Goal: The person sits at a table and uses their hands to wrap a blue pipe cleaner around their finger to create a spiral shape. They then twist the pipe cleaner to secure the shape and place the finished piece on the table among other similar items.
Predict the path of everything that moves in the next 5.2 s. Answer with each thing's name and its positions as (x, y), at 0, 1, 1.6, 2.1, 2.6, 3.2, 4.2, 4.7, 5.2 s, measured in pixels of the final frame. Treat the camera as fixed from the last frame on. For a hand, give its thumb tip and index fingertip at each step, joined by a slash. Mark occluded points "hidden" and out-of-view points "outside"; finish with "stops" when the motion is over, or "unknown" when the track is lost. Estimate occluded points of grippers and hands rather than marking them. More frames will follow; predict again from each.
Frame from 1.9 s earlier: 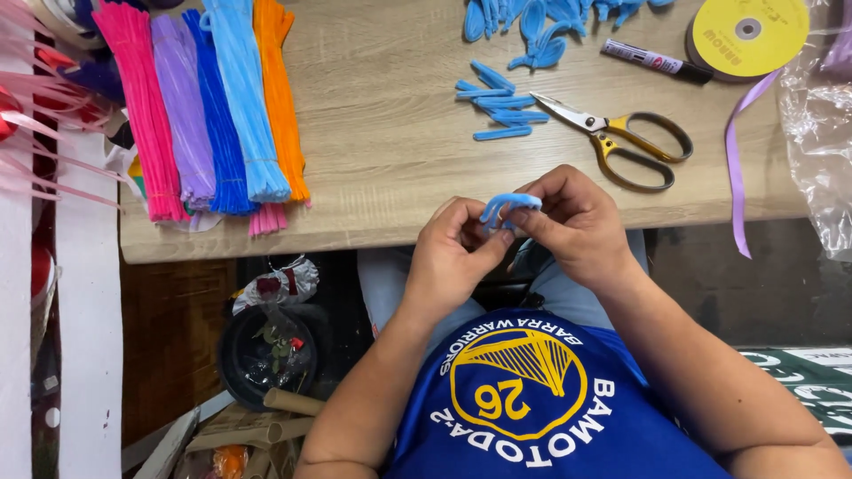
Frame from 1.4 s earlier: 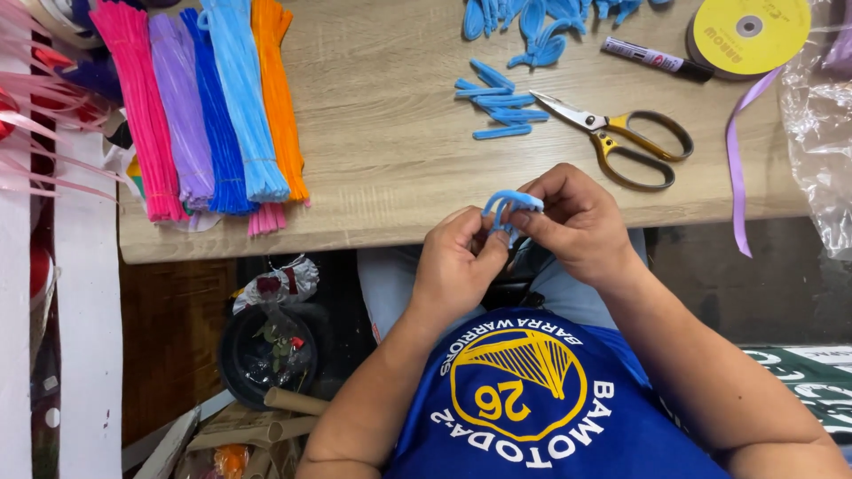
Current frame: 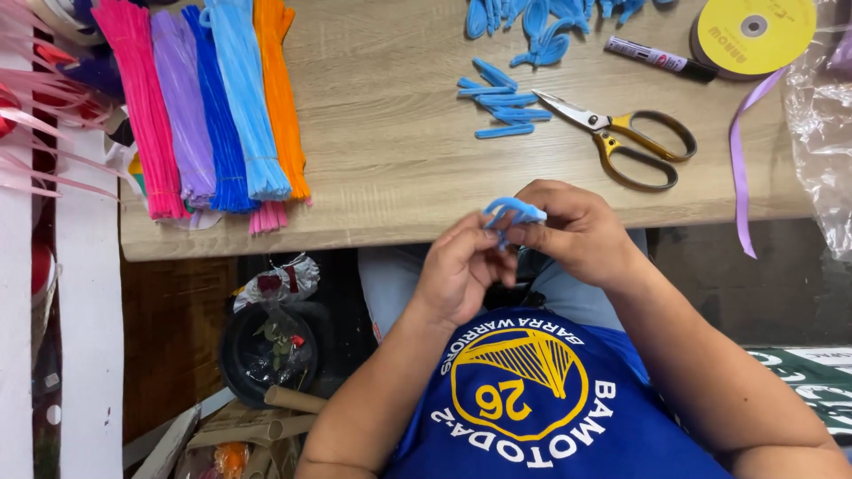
looped light blue pipe cleaner: (511, 214) (498, 219) (498, 217) (479, 224) (479, 217) (471, 215) (487, 208) (476, 225) (471, 219)
left hand: (495, 236)/(507, 227) (494, 216)/(498, 201) (494, 208)/(492, 203) (506, 217)/(537, 208) (503, 204)/(522, 228) (481, 179)/(505, 227) (488, 220)/(511, 191) (496, 222)/(529, 200) (489, 211)/(506, 212)
right hand: (505, 228)/(508, 225) (507, 235)/(501, 225) (501, 222)/(493, 224) (495, 233)/(492, 252) (482, 243)/(472, 269) (484, 236)/(476, 253) (492, 223)/(494, 250) (488, 239)/(514, 273) (491, 227)/(495, 254)

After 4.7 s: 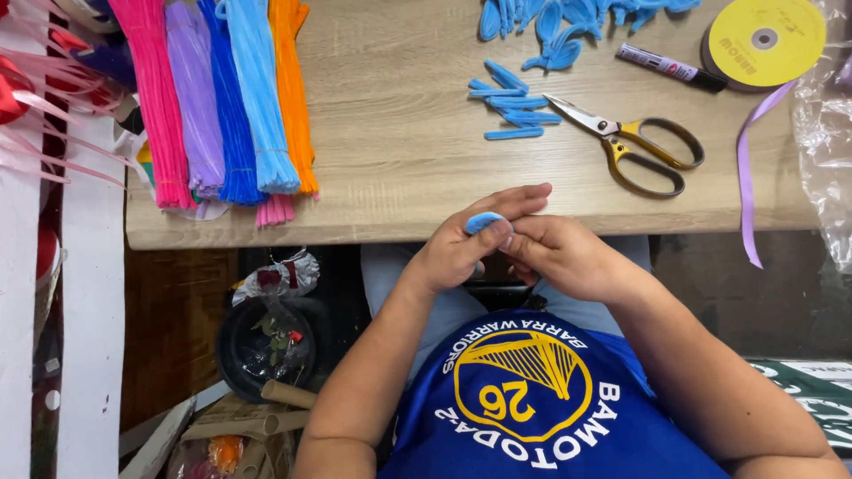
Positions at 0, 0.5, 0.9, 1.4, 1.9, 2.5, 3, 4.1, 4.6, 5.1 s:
looped light blue pipe cleaner: (486, 224) (481, 217) (480, 218) (495, 216) (498, 208) (506, 207) (504, 206) (515, 206) (508, 208) (507, 204)
left hand: (507, 221)/(540, 200) (500, 210)/(516, 211) (496, 209)/(512, 219) (484, 214)/(517, 177) (503, 213)/(508, 175) (501, 215)/(496, 211) (497, 219)/(495, 216) (499, 214)/(504, 208) stops
right hand: (497, 238)/(521, 272) (500, 226)/(503, 253) (500, 232)/(500, 256) (504, 228)/(493, 248) (506, 224)/(503, 252) (506, 221)/(504, 216) stops

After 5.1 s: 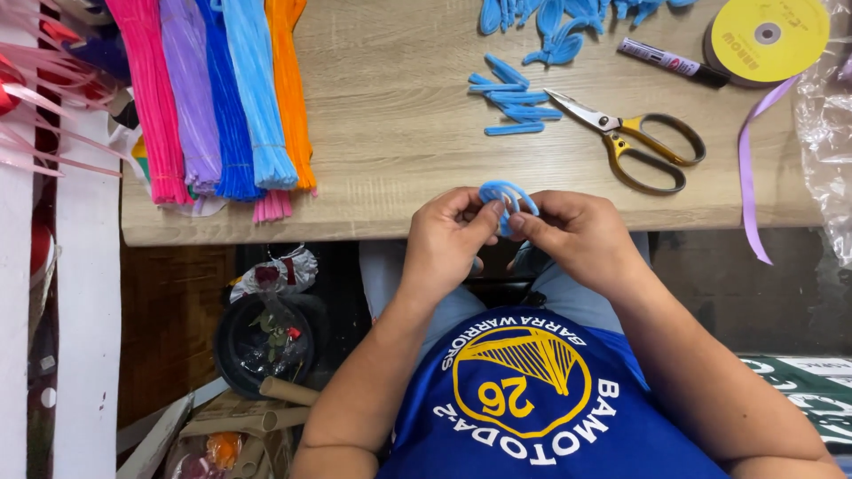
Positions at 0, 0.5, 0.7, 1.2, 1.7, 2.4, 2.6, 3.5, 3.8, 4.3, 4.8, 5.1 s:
looped light blue pipe cleaner: (507, 201) (511, 203) (512, 204) (509, 204) (498, 199) (497, 200) (497, 199) (488, 205) (480, 213) (480, 211) (481, 208) (494, 201)
left hand: (498, 204)/(502, 206) (503, 210)/(504, 209) (505, 212)/(505, 211) (506, 210)/(507, 213) (498, 203)/(503, 204) (497, 203)/(500, 201) (497, 201)/(499, 198) (508, 197)/(520, 194) (493, 188)/(520, 201) (490, 184)/(522, 200) (498, 187)/(525, 204) (422, 206)/(449, 173)
right hand: (508, 219)/(506, 215) (511, 216)/(509, 219) (511, 217)/(510, 225) (513, 221)/(514, 222) (514, 210)/(513, 204) (505, 213)/(500, 208) (505, 215)/(499, 211) (499, 226)/(492, 234) (492, 235)/(486, 242) (490, 231)/(483, 238) (484, 227)/(480, 239) (504, 217)/(495, 229)

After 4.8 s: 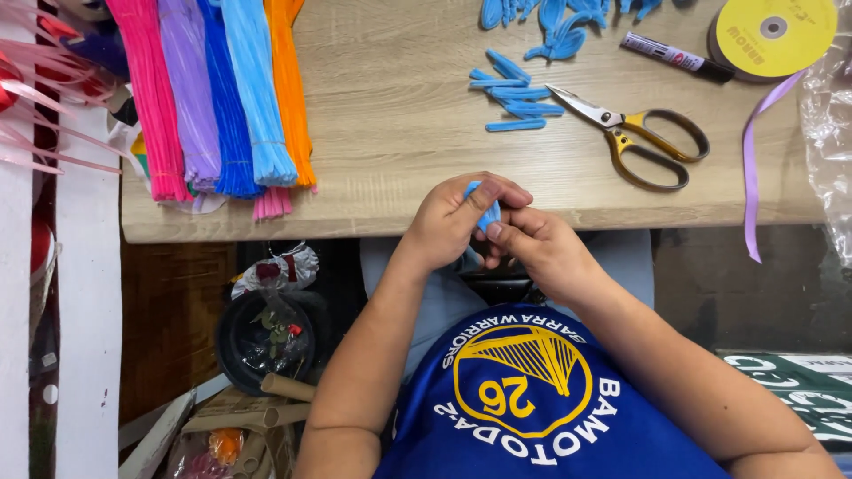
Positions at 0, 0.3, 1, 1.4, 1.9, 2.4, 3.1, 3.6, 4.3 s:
looped light blue pipe cleaner: (482, 205) (495, 198) (489, 209) (494, 212) (506, 227) (507, 218) (515, 224) (515, 224) (521, 231)
left hand: (499, 184)/(526, 201) (422, 203)/(449, 169) (459, 211)/(520, 200) (467, 212)/(525, 199) (489, 210)/(523, 219) (487, 210)/(532, 215) (497, 213)/(541, 218) (496, 219)/(531, 226) (504, 219)/(544, 231)
right hand: (485, 224)/(481, 237) (505, 214)/(496, 226) (506, 219)/(493, 227) (505, 230)/(506, 245) (502, 205)/(502, 196) (518, 182)/(517, 178) (512, 195)/(511, 195) (515, 207)/(517, 198) (517, 211)/(510, 202)

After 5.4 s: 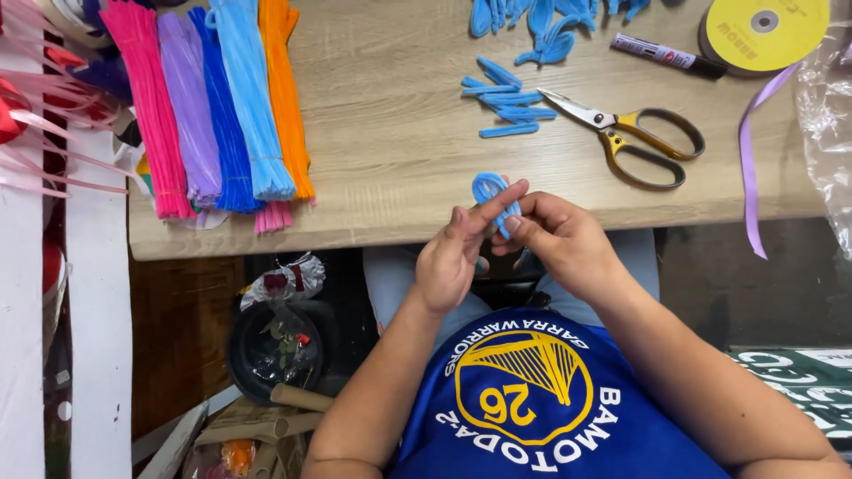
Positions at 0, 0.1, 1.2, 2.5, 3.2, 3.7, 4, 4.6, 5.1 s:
left hand: (459, 206)/(520, 183) (464, 208)/(519, 183) (480, 222)/(527, 185) (482, 214)/(513, 169) (477, 216)/(517, 173) (483, 219)/(514, 171) (485, 221)/(513, 173) (476, 218)/(509, 176) (509, 218)/(513, 208)
right hand: (506, 221)/(502, 223) (514, 207)/(506, 218) (511, 202)/(505, 204) (506, 220)/(524, 183) (503, 209)/(515, 182) (505, 212)/(516, 187) (513, 208)/(518, 192) (515, 210)/(523, 200) (520, 218)/(524, 208)

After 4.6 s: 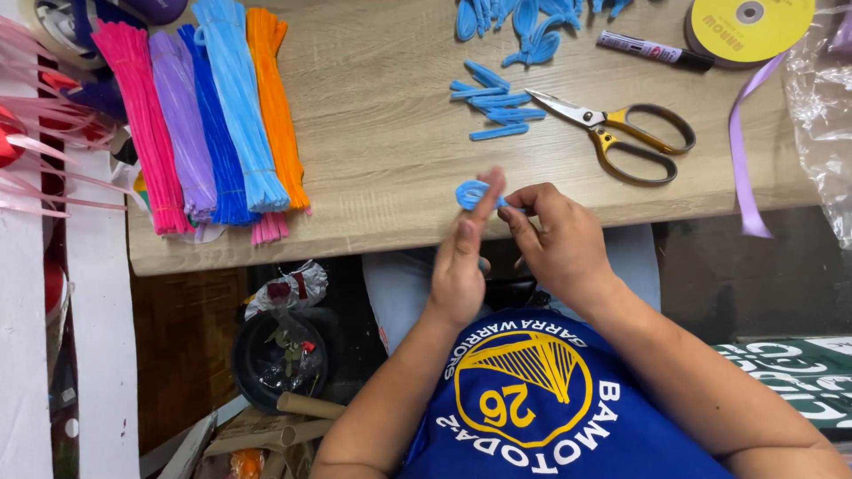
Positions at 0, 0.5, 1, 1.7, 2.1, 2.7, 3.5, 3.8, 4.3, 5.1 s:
looped light blue pipe cleaner: (479, 197) (484, 213) (487, 221) (519, 244) (526, 244) (517, 248) (509, 257) (500, 264) (532, 265) (513, 225)
left hand: (466, 224)/(498, 180) (500, 221)/(504, 211) (510, 227)/(504, 233) (519, 247)/(516, 260) (521, 246)/(515, 260) (519, 249)/(509, 264) (517, 260)/(501, 275) (518, 267)/(517, 275) (525, 268)/(523, 282) (519, 223)/(516, 243)
right hand: (507, 212)/(515, 202) (512, 220)/(516, 211) (520, 226)/(527, 221) (540, 252)/(545, 240) (560, 249)/(557, 236) (543, 252)/(542, 242) (534, 253)/(536, 246) (526, 268)/(530, 252) (549, 255)/(541, 255) (515, 214)/(505, 202)

